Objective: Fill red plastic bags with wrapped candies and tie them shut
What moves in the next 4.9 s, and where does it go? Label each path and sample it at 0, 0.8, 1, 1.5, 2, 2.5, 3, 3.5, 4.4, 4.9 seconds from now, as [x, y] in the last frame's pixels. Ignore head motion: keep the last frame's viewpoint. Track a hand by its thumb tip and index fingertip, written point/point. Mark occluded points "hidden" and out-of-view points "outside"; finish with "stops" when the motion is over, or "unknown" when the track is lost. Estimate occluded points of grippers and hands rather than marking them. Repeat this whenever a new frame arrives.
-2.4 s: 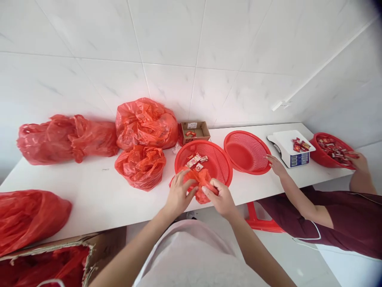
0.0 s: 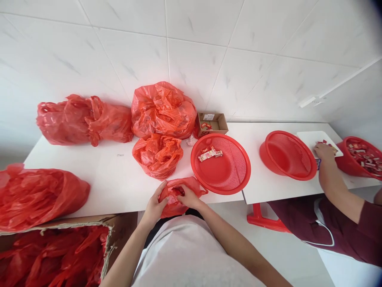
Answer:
small red plastic bag: [178, 197] [179, 195] [179, 194] [183, 192] [179, 194] [183, 192] [182, 193] [182, 193] [167, 202] [163, 202]
red wrapped candies: [178, 191] [187, 188] [189, 187] [195, 186] [195, 186] [195, 186] [195, 186] [195, 186] hidden hidden
white and red wrapped candies: [207, 155] [207, 155] [207, 155] [204, 156] [186, 191] [180, 185] [180, 185] [180, 185] hidden hidden
small red and white wrapped candies: [218, 153] [218, 153] [218, 153] [218, 153] [218, 153] [213, 149] [212, 150] [210, 151] [169, 201] hidden
left hand: [170, 196]/[167, 181] [169, 195]/[165, 182] [170, 195]/[166, 181] [171, 199]/[166, 186] [169, 197]/[166, 184] [169, 194]/[164, 181] [170, 198]/[164, 185] [169, 199]/[160, 186] [143, 205]/[141, 214] [135, 209]/[135, 213]
right hand: [179, 197]/[176, 188] [193, 191]/[189, 183] [190, 188]/[187, 180] [209, 156]/[202, 153] [190, 194]/[186, 189] [211, 153]/[213, 147] [212, 151]/[214, 150] [207, 147]/[207, 149] [197, 197]/[192, 186] [202, 184]/[201, 178]

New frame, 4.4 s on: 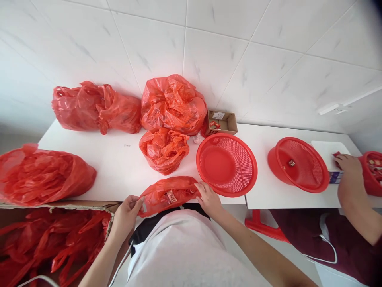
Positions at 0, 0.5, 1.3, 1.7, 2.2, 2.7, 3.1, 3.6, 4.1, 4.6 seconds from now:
small red plastic bag: [169, 196] [166, 197] [173, 201] [168, 199] [181, 214] [180, 182] [185, 206] [185, 203] [176, 192] [168, 205]
left hand: [145, 197]/[143, 205] [138, 200]/[138, 204] [190, 204]/[189, 206] [179, 193]/[182, 200] [172, 189]/[182, 184] [170, 202]/[178, 199] [181, 189]/[192, 190] [187, 187]/[190, 194] [178, 197]/[181, 197] [169, 194]/[169, 189]
right hand: [199, 195]/[195, 184] [207, 184]/[207, 178] [171, 210]/[166, 202] [183, 207]/[181, 205] [181, 190]/[172, 186] [211, 157]/[214, 167] [200, 166]/[199, 176] [191, 178]/[193, 178] [187, 192]/[181, 182] [177, 192]/[175, 190]

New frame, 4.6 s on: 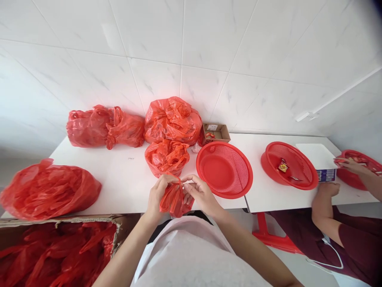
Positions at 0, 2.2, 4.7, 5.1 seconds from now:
red plastic colander basket: [289, 165] [289, 165] [226, 175] [219, 172]
left hand: [177, 189]/[177, 184] [72, 182]/[73, 176] [154, 147]/[153, 145] [127, 140]/[126, 143]
right hand: [184, 186]/[181, 186] [194, 193]/[196, 197] [242, 202]/[243, 200] [227, 198]/[230, 188]

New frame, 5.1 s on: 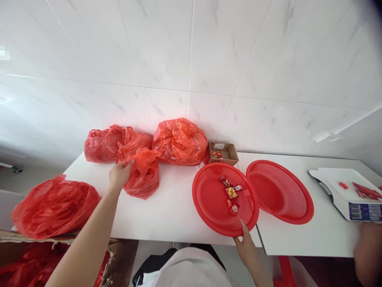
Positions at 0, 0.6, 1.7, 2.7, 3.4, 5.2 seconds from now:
small red plastic bag: [142, 160] [180, 187] [186, 223] [191, 231] [201, 230] [188, 231]
red plastic colander basket: [226, 199] [221, 188] stops
red and yellow wrapped candies: [232, 195] [232, 195] [232, 195] [232, 195] [226, 188] hidden
left hand: [132, 160]/[131, 162] [168, 194]/[174, 191] [174, 218]/[176, 214] [164, 231]/[175, 209] [171, 227]/[176, 206] [167, 223]/[172, 203]
right hand: [236, 233]/[239, 219] [201, 210]/[202, 204] [189, 225]/[189, 218] [195, 236]/[191, 226] [211, 198]/[211, 196] unknown

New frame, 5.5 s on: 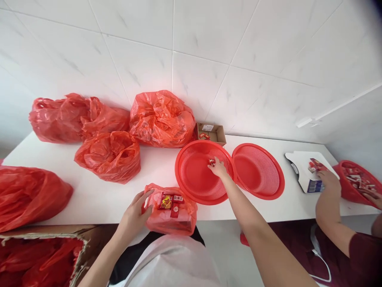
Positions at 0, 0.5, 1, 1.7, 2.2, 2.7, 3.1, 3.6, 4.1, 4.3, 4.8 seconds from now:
small red plastic bag: [171, 210] [170, 209] [161, 211] [150, 228] [150, 232] [147, 213] [147, 231] [155, 188] [155, 223] [160, 221] [168, 238]
small dark red wrapped candies: [212, 162] [197, 167] hidden hidden hidden hidden hidden hidden hidden hidden hidden
left hand: [150, 204]/[153, 190] [149, 200]/[149, 189] [136, 206]/[135, 197] [133, 228]/[141, 192] [151, 208]/[158, 214] unknown
right hand: [208, 164]/[212, 156] [193, 173]/[192, 170] [179, 221]/[173, 212] [187, 208]/[177, 208] [156, 208]/[151, 202] [154, 199]/[144, 192] [146, 204]/[145, 205] [188, 164]/[186, 171] [179, 183]/[174, 187] [188, 179]/[184, 180] [178, 202]/[178, 207]

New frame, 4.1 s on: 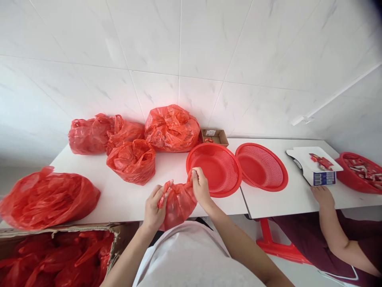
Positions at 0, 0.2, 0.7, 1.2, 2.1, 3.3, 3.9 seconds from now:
small red plastic bag: [179, 203] [182, 202] [189, 219] [186, 199] [178, 190] [185, 187] [178, 207]
left hand: [168, 192]/[172, 182] [170, 197]/[176, 187] [182, 220]/[188, 227] [174, 218]/[174, 229] [178, 183]/[180, 192] [185, 189]/[177, 192] [173, 191]/[177, 186]
right hand: [194, 171]/[191, 177] [201, 168]/[197, 172] [193, 193]/[193, 197] [205, 171]/[207, 179] unknown

